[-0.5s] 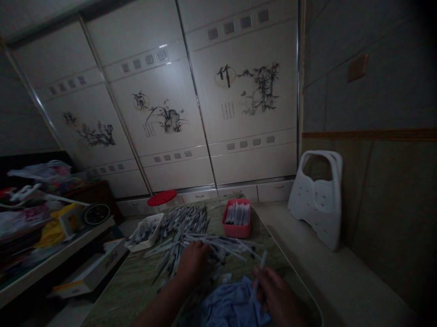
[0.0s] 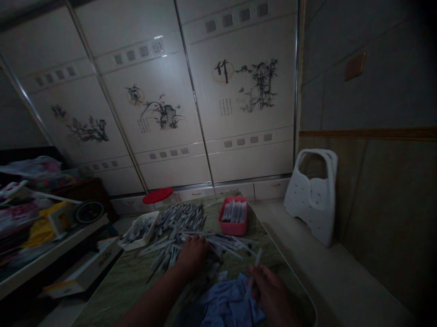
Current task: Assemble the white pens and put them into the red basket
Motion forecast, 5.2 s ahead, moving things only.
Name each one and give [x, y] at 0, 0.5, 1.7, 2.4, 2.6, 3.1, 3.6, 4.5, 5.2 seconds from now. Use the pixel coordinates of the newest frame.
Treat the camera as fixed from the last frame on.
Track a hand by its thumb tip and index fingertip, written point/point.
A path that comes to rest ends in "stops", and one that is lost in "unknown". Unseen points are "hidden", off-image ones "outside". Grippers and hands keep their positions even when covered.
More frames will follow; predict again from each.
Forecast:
white pen barrel: [255, 271] [254, 272] [263, 266] [261, 269] [252, 273] [250, 273] [257, 271] [259, 271] [260, 269]
thin pen refill: hidden hidden [221, 271] [233, 273] [231, 278] hidden hidden hidden hidden
left hand: [209, 256]/[207, 252] [213, 254]/[215, 258] [196, 274]/[193, 275] [214, 279]/[209, 278] [222, 283]/[221, 281] [231, 292]/[229, 290] [216, 279]/[216, 277] [206, 282]/[209, 280] [220, 277]/[221, 278]

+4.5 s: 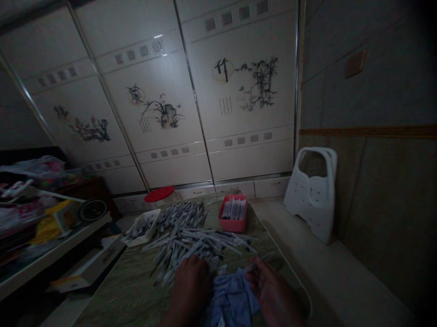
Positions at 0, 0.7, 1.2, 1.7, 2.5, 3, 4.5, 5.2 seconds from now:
left hand: [207, 276]/[209, 273] [219, 271]/[221, 272] [218, 269]/[220, 271] [218, 270]/[219, 272] [202, 266]/[207, 265] [208, 272]/[208, 273] unknown
right hand: [255, 258]/[254, 262] [256, 257]/[254, 261] [257, 257]/[255, 261] [257, 257]/[255, 261] [257, 256]/[255, 261] [257, 257]/[254, 261] [247, 260]/[246, 265] [247, 260]/[246, 267]

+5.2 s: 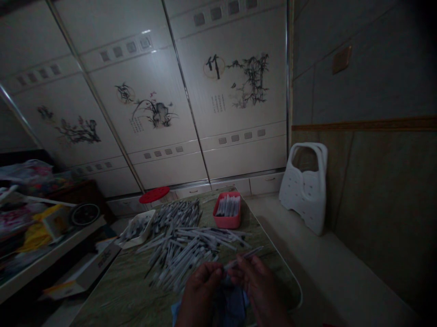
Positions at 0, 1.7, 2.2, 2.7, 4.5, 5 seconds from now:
white pen barrel: [243, 258] [244, 260] [242, 260] [239, 263] [232, 269] [245, 259]
left hand: [223, 269]/[222, 271] [224, 271]/[226, 274] [223, 275]/[224, 278] [221, 277]/[222, 288] [225, 292]/[226, 301] [205, 267]/[209, 265]
right hand: [237, 256]/[237, 262] [238, 254]/[238, 265] [236, 256]/[235, 266] [234, 258]/[235, 269] [229, 263]/[229, 279] [242, 255]/[240, 272]

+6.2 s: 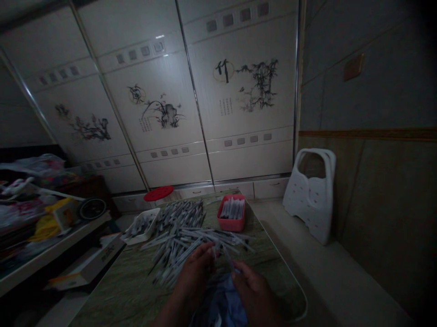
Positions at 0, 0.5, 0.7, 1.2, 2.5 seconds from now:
white pen barrel: [231, 264] [221, 271] [221, 271] [223, 273] [229, 268]

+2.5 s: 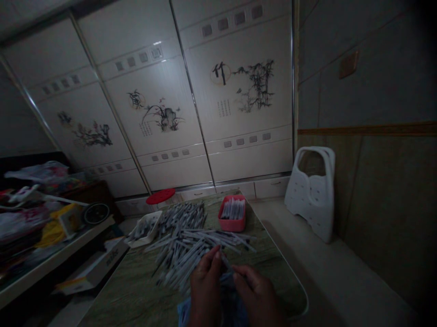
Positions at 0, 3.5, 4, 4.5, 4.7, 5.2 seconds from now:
white pen barrel: hidden hidden hidden [212, 260] [229, 263] [237, 262]
left hand: [219, 254]/[220, 248] [201, 270]/[203, 270] [203, 270]/[204, 271] [208, 265]/[212, 265] [218, 270]/[223, 271] [218, 272]/[221, 265]
right hand: [234, 271]/[227, 271] [247, 257]/[245, 264] [247, 258]/[246, 264] [243, 259]/[242, 263] [236, 264]/[235, 262] unknown

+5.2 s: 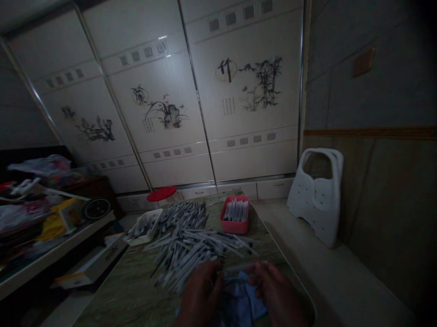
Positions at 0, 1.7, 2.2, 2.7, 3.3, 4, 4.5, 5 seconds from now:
white pen barrel: [240, 267] hidden hidden [252, 263] [248, 261] [246, 263] [251, 262] [256, 261]
thin pen refill: hidden hidden [205, 256] [205, 256] [217, 258] [228, 259] hidden hidden
left hand: [220, 277]/[223, 270] [226, 248]/[231, 250] [196, 253]/[196, 255] [195, 254]/[193, 256] [209, 259]/[207, 259] [230, 272]/[226, 258] [218, 262]/[220, 259] [222, 263]/[226, 263]

